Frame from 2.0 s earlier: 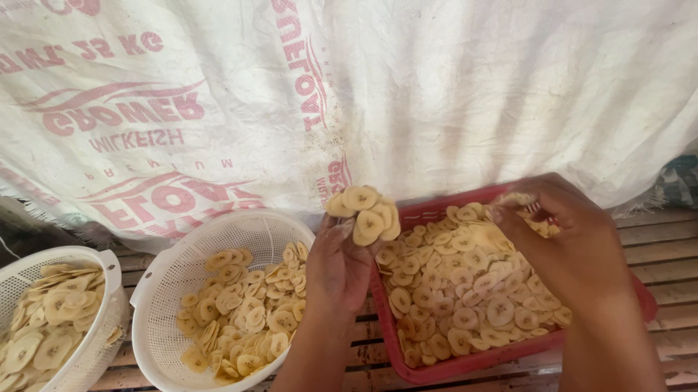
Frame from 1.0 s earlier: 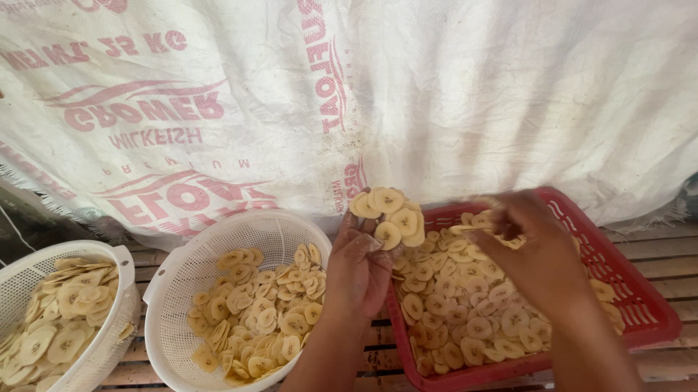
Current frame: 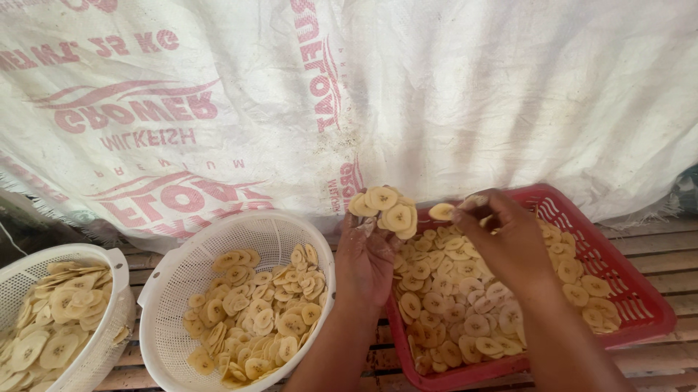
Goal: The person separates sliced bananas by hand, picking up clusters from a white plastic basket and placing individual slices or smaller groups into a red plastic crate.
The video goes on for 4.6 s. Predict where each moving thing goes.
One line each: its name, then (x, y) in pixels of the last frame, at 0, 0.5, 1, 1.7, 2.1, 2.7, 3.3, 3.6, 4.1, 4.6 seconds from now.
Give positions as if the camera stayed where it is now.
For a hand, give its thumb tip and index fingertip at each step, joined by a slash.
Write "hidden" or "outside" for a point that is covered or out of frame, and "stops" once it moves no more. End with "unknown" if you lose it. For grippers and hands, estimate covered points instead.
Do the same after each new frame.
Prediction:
cluster of banana slices: (386, 209) (398, 213) (407, 218) (418, 225) (416, 228) (419, 227) (423, 228) (424, 229) (430, 240) (441, 257)
left hand: (362, 223)/(366, 196) (400, 229)/(385, 196) (402, 230)/(390, 198) (415, 234)/(421, 219) (400, 227)/(414, 215) (418, 234)/(429, 219) (437, 258)/(443, 223) (437, 256)/(443, 223) (434, 249)/(438, 228) (441, 260)/(448, 235)
right hand: (455, 217)/(459, 217) (424, 246)/(419, 222) (463, 218)/(462, 210) (446, 228)/(445, 211) (462, 217)/(465, 204) (438, 236)/(434, 217) (427, 238)/(438, 217) (432, 240)/(440, 213) (461, 221)/(469, 222) (461, 229)/(459, 225)

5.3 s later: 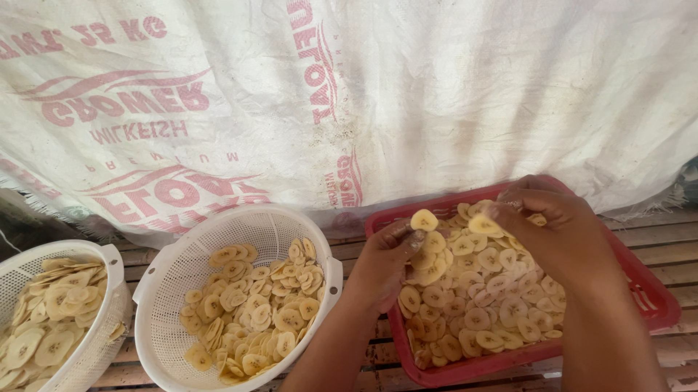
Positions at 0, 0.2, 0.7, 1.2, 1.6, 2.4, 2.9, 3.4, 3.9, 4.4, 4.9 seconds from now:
cluster of banana slices: (428, 246) (436, 251) (432, 250) (399, 218) (417, 223) (430, 236) (426, 232) (419, 224) (434, 225) (415, 224) (413, 224)
left hand: (420, 234)/(432, 224) (430, 242)/(442, 230) (424, 252)/(428, 211) (386, 227)/(378, 190) (401, 229)/(392, 193) (419, 238)/(418, 202) (406, 222)/(410, 219) (395, 223)/(398, 204) (418, 234)/(413, 208) (402, 224)/(388, 199) (400, 226)/(386, 199)
right hand: (490, 209)/(488, 206) (453, 228)/(453, 207) (455, 233)/(461, 212) (497, 213)/(497, 200) (445, 239)/(440, 215) (444, 226)/(441, 212) (458, 223)/(452, 215) (429, 247)/(428, 222) (445, 218)/(440, 205) (435, 236)/(436, 207) (439, 238)/(445, 228)

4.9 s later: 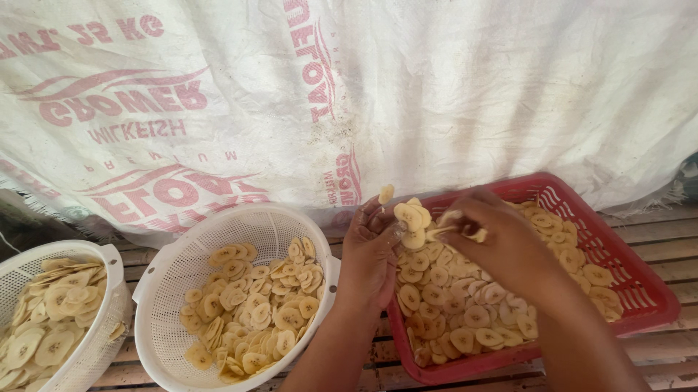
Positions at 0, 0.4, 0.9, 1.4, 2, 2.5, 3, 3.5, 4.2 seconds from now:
cluster of banana slices: (412, 222) (435, 242) (402, 217) (391, 209) (431, 230) (401, 212) (429, 226) (430, 232) hidden
left hand: (399, 224)/(385, 198) (426, 244)/(421, 214) (394, 217)/(386, 191) (383, 216)/(376, 193) (419, 237)/(419, 205) (386, 213)/(387, 206) (410, 227)/(407, 219) (417, 232)/(418, 222) (245, 213)/(248, 194)
right hand: (438, 236)/(445, 225) (458, 221)/(459, 192) (459, 227)/(455, 221) (444, 234)/(445, 229) (450, 223)/(445, 225) (451, 233)/(455, 232) (454, 227)/(452, 220) (446, 233)/(439, 212) (464, 218)/(461, 207)

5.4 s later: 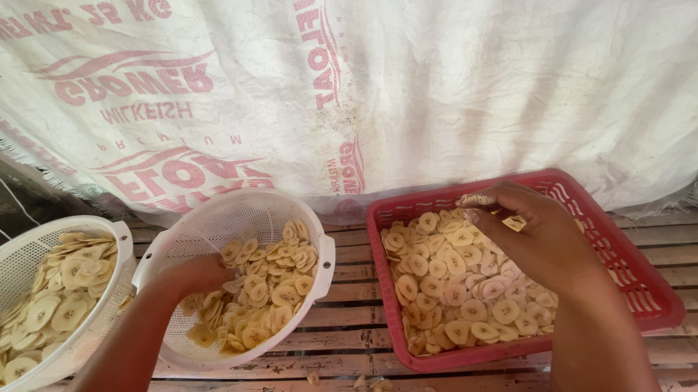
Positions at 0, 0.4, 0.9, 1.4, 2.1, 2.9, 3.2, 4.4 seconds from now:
small clump of banana slices: hidden (217, 289) (211, 263) (423, 206) (446, 215) (425, 225) (418, 227) (447, 200)
left hand: (239, 274)/(223, 270) (231, 300)/(225, 278) (219, 271)/(223, 254) (416, 205)/(418, 194) (432, 214)/(440, 206) (418, 220)/(425, 217) (426, 233)/(428, 225) (430, 217)/(426, 173)
right hand: (473, 215)/(469, 201) (477, 215)/(474, 199) (474, 218)/(472, 203) (454, 220)/(448, 192) (468, 220)/(458, 196) (499, 203)/(495, 181) (492, 211)/(494, 183) (459, 209)/(453, 185)

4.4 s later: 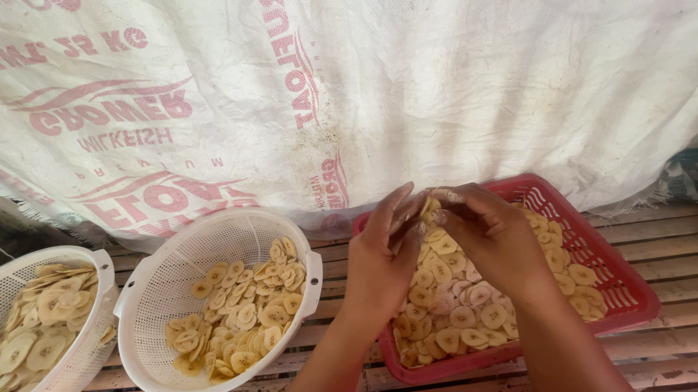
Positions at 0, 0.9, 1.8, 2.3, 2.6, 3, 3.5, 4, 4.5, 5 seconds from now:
large cluster of banana slices: hidden hidden hidden hidden hidden (247, 270) (225, 218) (416, 233) (376, 221) (406, 235)
left hand: (414, 227)/(408, 185) (365, 211)/(361, 190) (228, 280)/(225, 292) (236, 279)/(227, 289) (233, 280)/(221, 291) (251, 288)/(251, 271) (228, 232)/(234, 214) (415, 252)/(417, 221) (374, 221)/(382, 206) (400, 227)/(413, 221)
right hand: (442, 218)/(435, 196) (453, 209)/(446, 201) (455, 207)/(449, 198) (451, 210)/(446, 201) (448, 211)/(444, 202) (440, 214)/(436, 207) (428, 219)/(425, 207) (435, 213)/(432, 176) (458, 205)/(452, 197) (450, 205)/(443, 196)

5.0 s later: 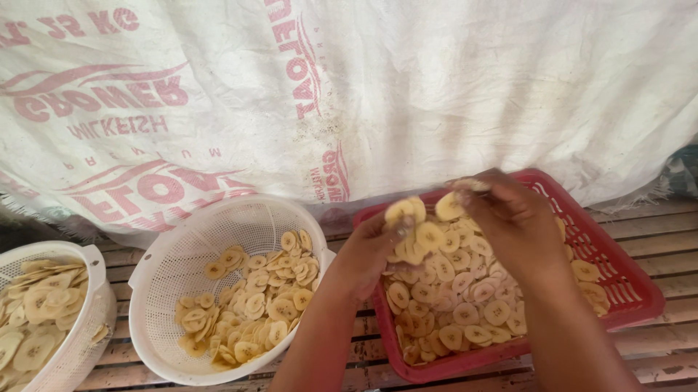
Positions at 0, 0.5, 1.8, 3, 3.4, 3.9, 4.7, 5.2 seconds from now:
large cluster of banana slices: (412, 230) (402, 219) (420, 219) (413, 212) (410, 206) (397, 203) (410, 208) (397, 206)
left hand: (407, 221)/(419, 215) (386, 208)/(404, 203) (393, 201)/(426, 193) (392, 206)/(412, 192) (418, 220)/(417, 190) (410, 217)/(404, 187) (416, 219)/(419, 194) (407, 216)/(406, 189)
right hand: (460, 199)/(453, 190) (440, 216)/(433, 203) (472, 193)/(470, 189) (432, 218)/(440, 200) (438, 213)/(442, 198) (459, 196)/(461, 187) (438, 212)/(437, 204) (462, 207)/(456, 195)

